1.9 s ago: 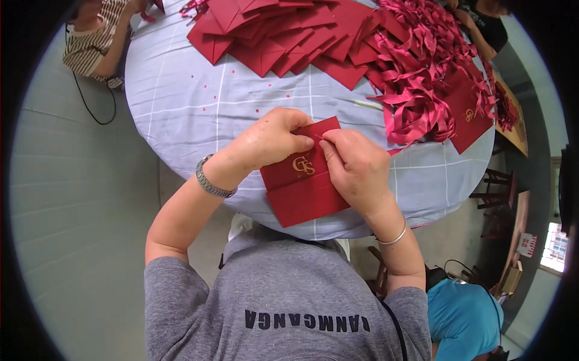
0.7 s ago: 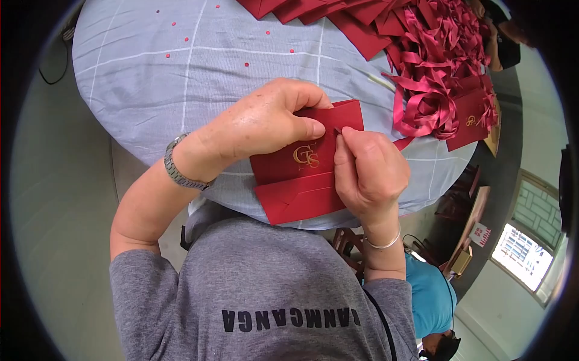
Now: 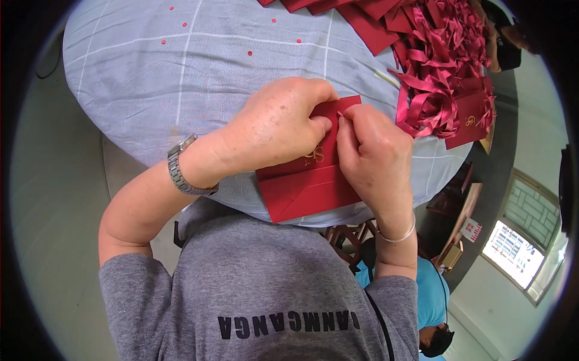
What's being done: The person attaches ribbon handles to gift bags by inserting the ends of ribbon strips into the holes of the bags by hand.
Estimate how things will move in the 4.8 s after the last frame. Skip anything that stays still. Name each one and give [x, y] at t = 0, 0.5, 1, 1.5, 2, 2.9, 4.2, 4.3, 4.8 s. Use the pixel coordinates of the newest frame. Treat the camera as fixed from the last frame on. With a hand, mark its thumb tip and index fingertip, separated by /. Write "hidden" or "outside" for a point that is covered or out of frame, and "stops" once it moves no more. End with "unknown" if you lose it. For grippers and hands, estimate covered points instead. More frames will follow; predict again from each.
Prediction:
red paper gift bag with gold logo: [309, 167] [309, 167] [313, 164] [310, 160] [304, 160] [297, 151] [301, 146] [325, 162] [325, 162]
pink satin ribbon strip: [342, 115] hidden hidden hidden [346, 109] [366, 148] [368, 147] [376, 149] [368, 137]
left hand: [321, 122]/[327, 105] [318, 119]/[324, 106] [313, 114]/[324, 99] [323, 110]/[334, 102] [328, 94]/[341, 95] [318, 88]/[323, 86] [253, 113]/[250, 95] [305, 147]/[326, 125] [339, 204]/[351, 198]
right hand: [346, 122]/[350, 122] [341, 129]/[345, 132] [335, 105]/[344, 104] [344, 124]/[349, 118] [347, 123]/[353, 105] [302, 179]/[309, 159] [400, 196]/[397, 175] [402, 202]/[393, 180] [373, 200]/[375, 172]

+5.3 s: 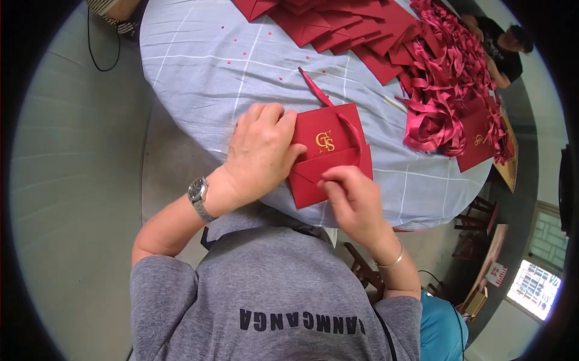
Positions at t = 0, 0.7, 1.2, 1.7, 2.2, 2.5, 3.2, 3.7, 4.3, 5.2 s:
red paper gift bag with gold logo: [324, 153] [321, 164] [303, 171] [302, 169] [300, 182] [306, 157] [305, 159] [301, 170] [304, 173] [309, 169]
pink satin ribbon strip: [353, 129] [367, 132] [361, 134] [360, 130] [352, 118] [359, 114] [357, 115] [355, 106] [305, 94] [317, 97]
left hand: [296, 146]/[294, 123] [289, 142]/[300, 134] [288, 143]/[302, 130] [285, 143]/[301, 125] [291, 130]/[307, 113] [284, 129]/[296, 108] [287, 132]/[298, 110] [284, 125]/[291, 107] [282, 127]/[294, 113] [279, 128]/[278, 118]
right hand: [331, 180]/[330, 174] [327, 176]/[329, 167] [312, 151]/[315, 146] [311, 144]/[316, 142] [310, 136]/[314, 133] [308, 137]/[313, 134] [306, 136]/[311, 133] [303, 127]/[310, 127] [298, 127]/[304, 125] [296, 130]/[298, 136]

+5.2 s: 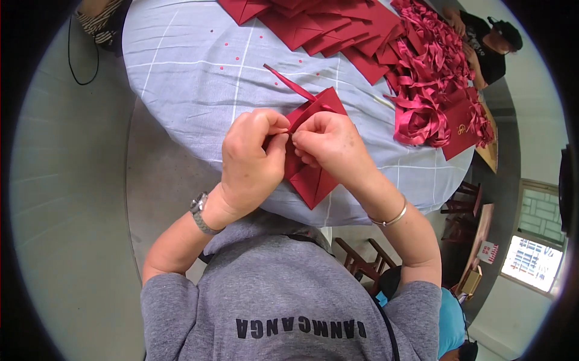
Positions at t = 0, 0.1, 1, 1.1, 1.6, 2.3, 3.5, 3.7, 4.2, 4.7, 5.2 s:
red paper gift bag with gold logo: [312, 171] [312, 172] [307, 165] [303, 163] [307, 166] [315, 128] [311, 129] [311, 128] [314, 129] [313, 128] [330, 132]
pink satin ribbon strip: [315, 101] [315, 99] [343, 101] [344, 102] [359, 110] [316, 118] [282, 116] [281, 117] [290, 114] [290, 114] [307, 110]
left hand: [279, 133]/[278, 123] [281, 131]/[281, 123] [279, 138]/[284, 126] [274, 131]/[278, 120] [287, 134]/[294, 127] [233, 82]/[232, 80] [250, 62]/[252, 64] [250, 58]/[253, 60] [224, 119]/[228, 113] [236, 156]/[239, 152] [234, 151]/[240, 146]
right hand: [295, 134]/[297, 140] [295, 133]/[294, 138] [297, 135]/[296, 116] [293, 142]/[294, 121] [297, 144]/[304, 124] [301, 186]/[304, 165] [303, 187]/[302, 168] [304, 185]/[302, 167] [304, 179]/[310, 152] [303, 168]/[300, 143] [331, 170]/[328, 144]

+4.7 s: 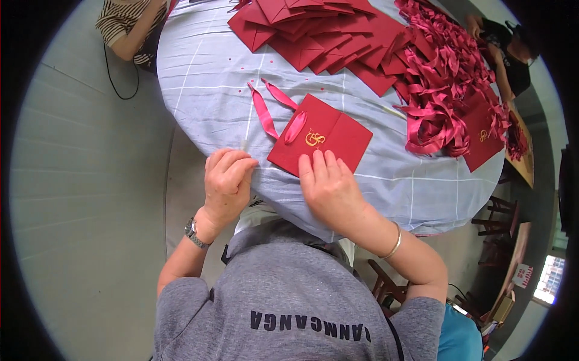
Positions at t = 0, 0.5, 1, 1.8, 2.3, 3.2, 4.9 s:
red paper gift bag with gold logo: [320, 141] [331, 143] [312, 152] [312, 152] [312, 152] [314, 163] [324, 171]
pink satin ribbon strip: [296, 127] [306, 124] [307, 96] [307, 96] [307, 96] [307, 96] [296, 90]
pink satin ribbon strip: hidden hidden [417, 127] [337, 188] [334, 210] [332, 208] [332, 194]
left hand: [251, 167]/[253, 163] [248, 162]/[253, 158] [248, 166]/[253, 164] [342, 136]/[355, 138] [345, 170]/[356, 179] [324, 134]/[326, 117] [329, 130]/[334, 124]
right hand: [313, 179]/[308, 156] [334, 180]/[328, 154] [401, 141]/[404, 129] [347, 231]/[340, 216] [369, 133]/[345, 135] [351, 145]/[347, 142] [349, 133]/[351, 130]

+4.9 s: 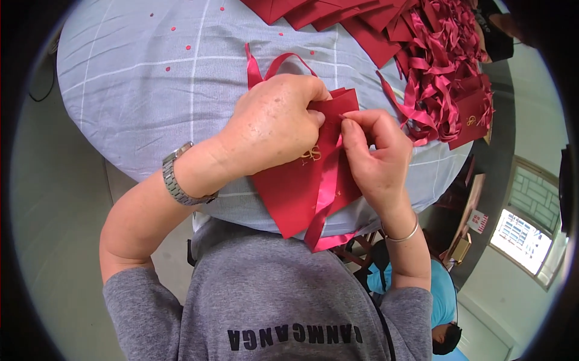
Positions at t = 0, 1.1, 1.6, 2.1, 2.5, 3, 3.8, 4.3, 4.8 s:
pink satin ribbon strip: [276, 63] [282, 60] [282, 59] [285, 60] [287, 56] [286, 57] [285, 54] [251, 55] [250, 55]
pink satin ribbon strip: [323, 208] [324, 204] [323, 204] [326, 209] [335, 210] [331, 206] [324, 208] [318, 208] [320, 211]
left hand: [315, 115]/[318, 102] [316, 118]/[316, 107] [315, 116]/[317, 108] [313, 116]/[321, 105] [321, 114]/[324, 107] [313, 108]/[320, 108] [310, 111]/[323, 97] [304, 113]/[323, 89] [308, 112]/[327, 88]
right hand: [344, 123]/[346, 117] [345, 130]/[347, 126] [340, 122]/[345, 117] [339, 124]/[343, 120] [363, 116]/[363, 109] [354, 118]/[354, 110] [343, 115]/[349, 110] [338, 123]/[345, 117] [343, 121]/[346, 115]

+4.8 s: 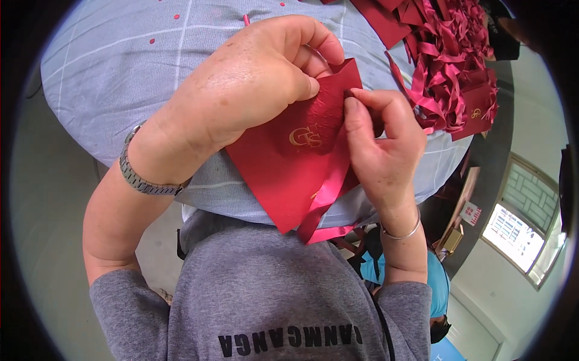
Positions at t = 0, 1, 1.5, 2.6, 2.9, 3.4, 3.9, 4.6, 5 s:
red paper gift bag with gold logo: [300, 152] [307, 157] [305, 156] [311, 148] [306, 146] [311, 157] [299, 144] [314, 145] [318, 142]
pink satin ribbon strip: [247, 21] [250, 23] [249, 24] [278, 18] [238, 27] [323, 30] [323, 30] [323, 30] [302, 26]
pink satin ribbon strip: [321, 202] [335, 211] [325, 212] [313, 200] [315, 205] [317, 194] [311, 156] [330, 149] [362, 156]
left hand: [311, 89]/[335, 63] [327, 92]/[341, 72] [321, 85]/[336, 69] [314, 67]/[341, 56] [310, 60]/[322, 55] [324, 90]/[335, 88] [247, 19]/[255, 17] [260, 133]/[258, 110] [263, 129]/[249, 117]
right hand: [349, 102]/[353, 95] [366, 97]/[374, 90] [354, 105]/[359, 98] [336, 80]/[338, 60] [330, 92]/[340, 71] [337, 105]/[352, 89] [335, 127]/[334, 115] [357, 198]/[363, 189] [381, 236]/[393, 216]

